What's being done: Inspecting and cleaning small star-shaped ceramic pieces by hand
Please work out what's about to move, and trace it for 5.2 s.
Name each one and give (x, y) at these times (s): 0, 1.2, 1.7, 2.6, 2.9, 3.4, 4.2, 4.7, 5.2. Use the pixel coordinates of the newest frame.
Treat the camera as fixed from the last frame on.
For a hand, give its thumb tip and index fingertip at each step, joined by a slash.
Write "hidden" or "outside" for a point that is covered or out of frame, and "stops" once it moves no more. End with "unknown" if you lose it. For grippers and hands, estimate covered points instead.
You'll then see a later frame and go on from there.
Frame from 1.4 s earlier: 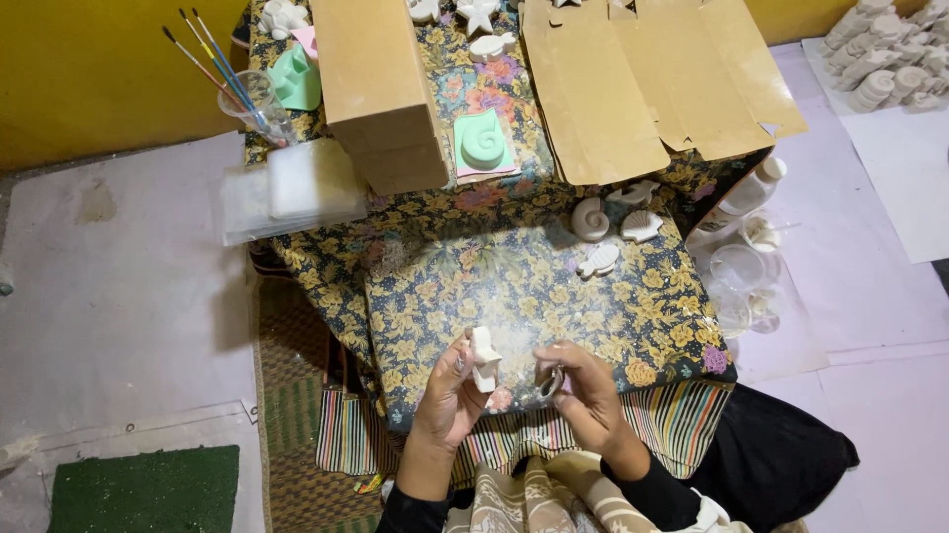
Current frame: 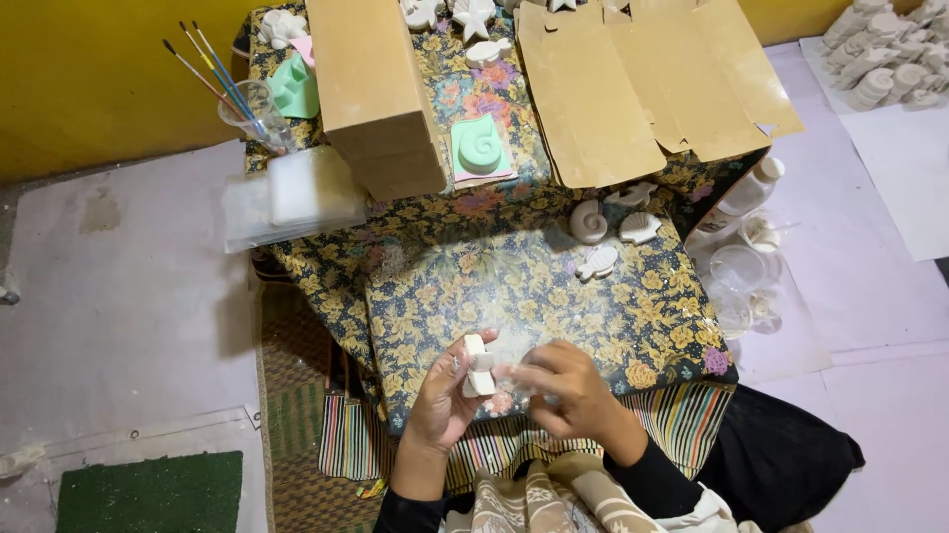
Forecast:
small rolled piece of sandpaper: hidden (533, 369) (534, 373) (535, 380) hidden hidden (522, 408) (530, 373) (536, 366)
left hand: (466, 354)/(488, 331) (477, 367)/(484, 337) (476, 357)/(505, 343) (475, 363)/(483, 346) (476, 361)/(502, 341) (474, 356)/(498, 335) (471, 371)/(482, 346) (474, 362)/(497, 340) (480, 369)/(479, 323)
right hand: (533, 392)/(495, 368) (541, 385)/(518, 331) (538, 376)/(501, 331) (543, 400)/(513, 339) (529, 416)/(477, 375) (529, 402)/(494, 358) (544, 420)/(486, 377) (534, 382)/(509, 332) (550, 383)/(531, 311)

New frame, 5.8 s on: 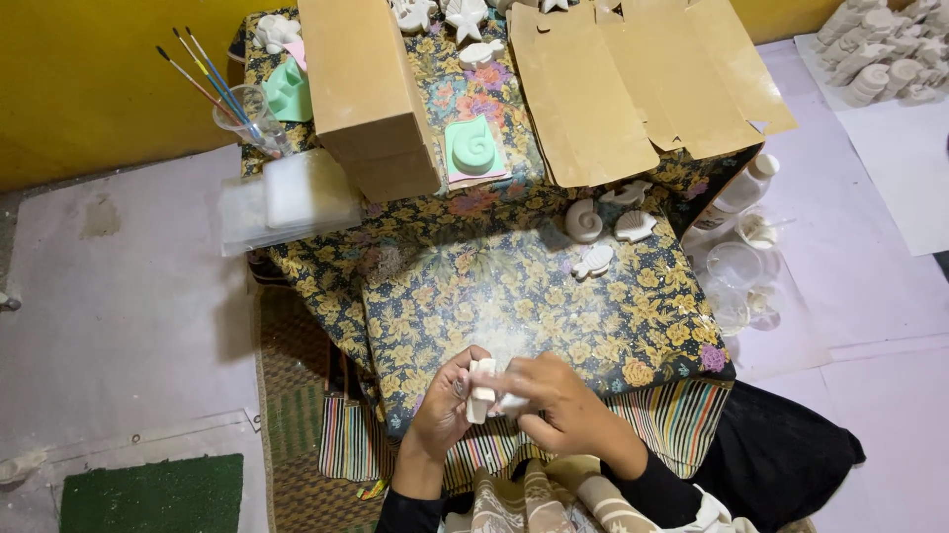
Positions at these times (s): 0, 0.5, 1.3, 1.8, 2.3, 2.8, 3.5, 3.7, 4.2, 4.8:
small rolled piece of sandpaper: (513, 401) (545, 378) (504, 365) (504, 363) (505, 361) (503, 362) (509, 352) (510, 350) (510, 349) (507, 362)
left hand: (465, 375)/(489, 370) (470, 362)/(487, 358) (479, 356)/(488, 356) stops
right hand: (528, 409)/(480, 363) (538, 375)/(511, 334) (506, 377)/(503, 351) (508, 369)/(505, 346) stops

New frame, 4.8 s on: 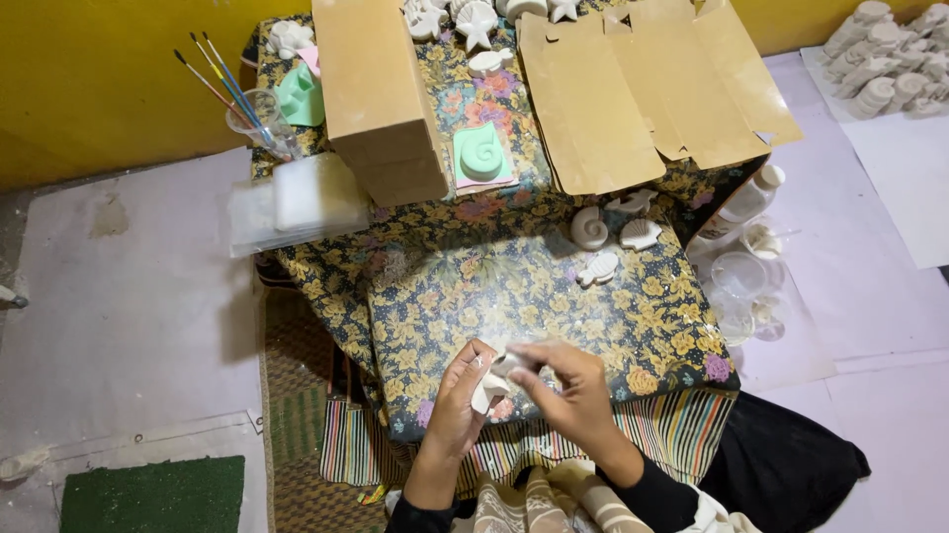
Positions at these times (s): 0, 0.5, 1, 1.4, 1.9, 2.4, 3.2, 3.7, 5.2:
small rolled piece of sandpaper: (510, 364) (512, 359) (547, 339) (509, 358) (508, 357) (509, 357) (512, 370) hidden hidden
right hand: (513, 368)/(511, 344) (514, 368)/(512, 342) (544, 352)/(556, 321) (516, 372)/(518, 349) (515, 372)/(517, 347) (515, 371)/(515, 349) (514, 382)/(512, 360) (547, 380)/(523, 343) (532, 392)/(490, 349)

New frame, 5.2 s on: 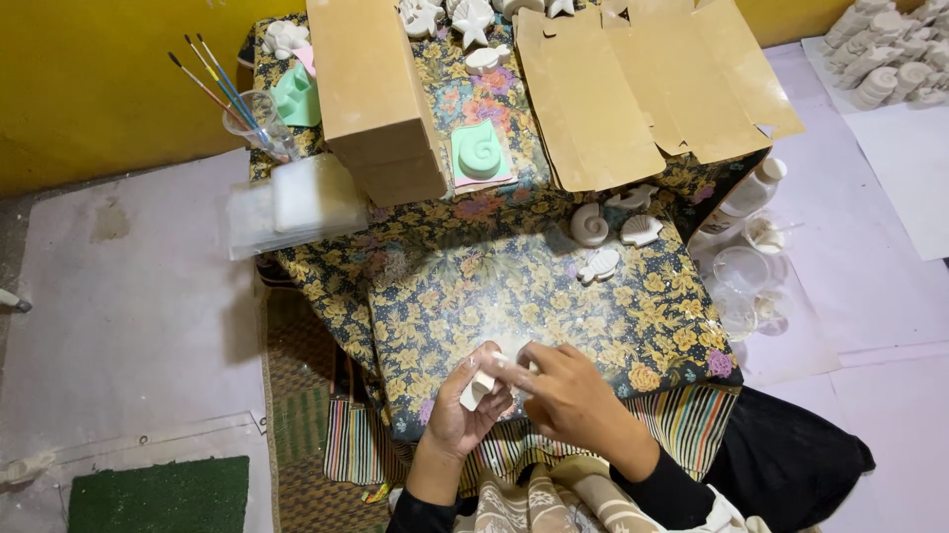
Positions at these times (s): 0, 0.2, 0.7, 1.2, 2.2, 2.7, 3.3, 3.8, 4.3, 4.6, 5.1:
white ceramic star: (480, 385) (482, 380) (486, 372) (484, 355) (506, 374) (503, 368) (503, 386) (503, 390) (499, 393) (498, 387) (494, 385)
small rolled piece of sandpaper: hidden hidden (531, 396) (544, 404) (565, 393) (576, 388) hidden hidden hidden hidden hidden
left hand: (478, 357)/(497, 352) (476, 355)/(497, 352) (473, 360)/(487, 342) (468, 352)/(470, 340) (492, 368)/(508, 347) (502, 377)/(499, 342) (491, 368)/(514, 354) (491, 373)/(507, 353) (489, 375)/(508, 355) (490, 380)/(506, 355) (480, 375)/(503, 354)
right hand: (534, 392)/(492, 349) (535, 381)/(515, 332) (536, 405)/(522, 324) (545, 410)/(511, 378) (533, 377)/(516, 351) (552, 367)/(550, 319) (531, 375)/(522, 327) (531, 409)/(502, 385) (531, 402)/(499, 367) (531, 401)/(511, 371) (528, 425)/(486, 385)

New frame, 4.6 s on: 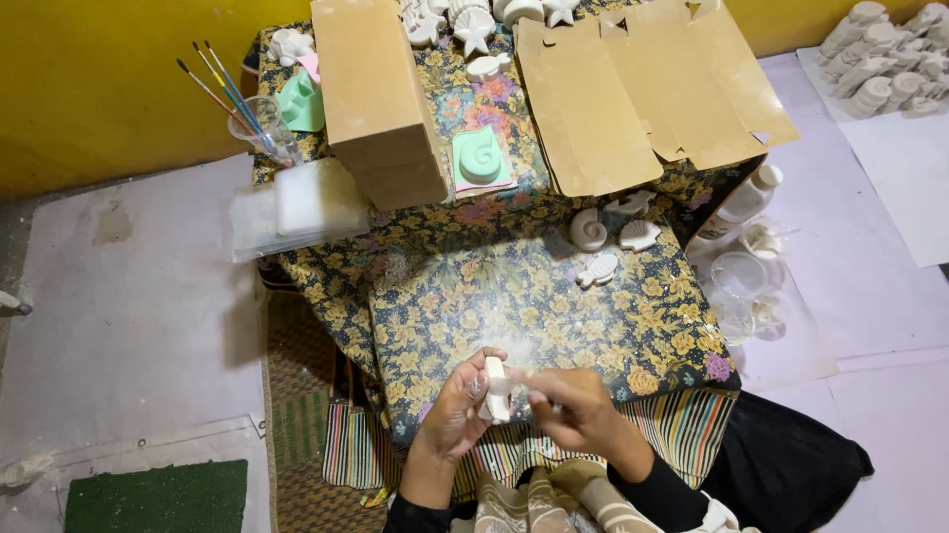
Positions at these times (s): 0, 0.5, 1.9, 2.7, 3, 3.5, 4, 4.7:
white ceramic star: (497, 388) (493, 386) (495, 383) (499, 382) (490, 372) (491, 372) (495, 374) (499, 363)
left hand: (488, 381)/(505, 355) (478, 375)/(502, 355) (483, 388)/(500, 362) (492, 388)/(495, 343) (499, 386)/(485, 358) (516, 389)/(488, 360) (521, 387)/(482, 355) (516, 374)/(477, 348)
right hand: (529, 401)/(509, 371) (527, 425)/(484, 385) (531, 416)/(498, 391) (540, 373)/(529, 315) (544, 398)/(519, 347) (537, 388)/(515, 346) (530, 382)/(514, 334) (521, 387)/(510, 351)

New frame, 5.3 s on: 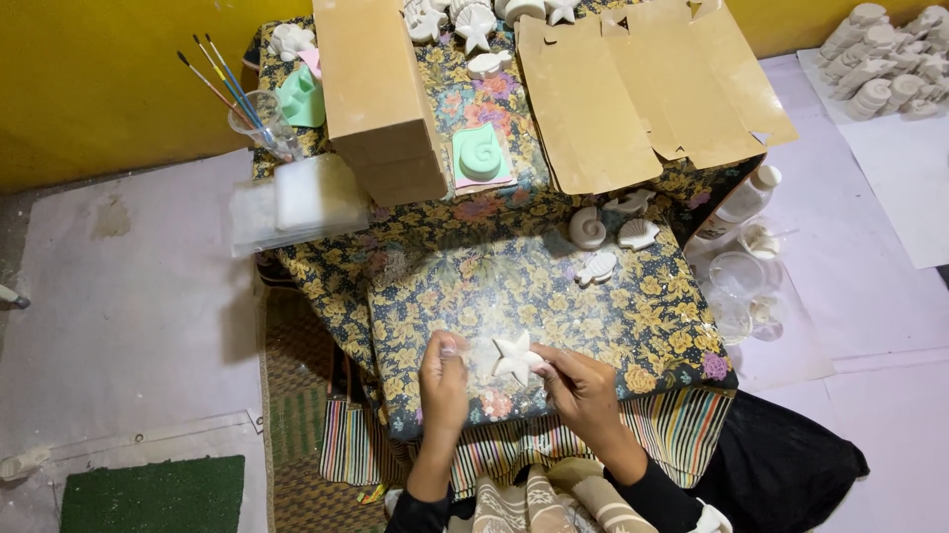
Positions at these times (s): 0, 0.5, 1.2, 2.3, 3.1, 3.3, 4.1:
white ceramic star: (516, 357) (509, 344) (510, 330) (489, 67) stops
small rolled piece of sandpaper: hidden hidden hidden hidden (579, 79) (661, 124) hidden
left hand: (451, 344)/(466, 352) (505, 358)/(498, 330) (486, 348)/(489, 337) (470, 367)/(476, 368) (457, 358)/(468, 358) (459, 351)/(464, 344) (463, 351)/(466, 346)
right hand: (536, 367)/(529, 346) (535, 360)/(556, 379) (528, 343)/(529, 312) (507, 78)/(510, 72) (571, 28)/(565, 23) (660, 72)/(656, 63) (583, 288)/(619, 253)

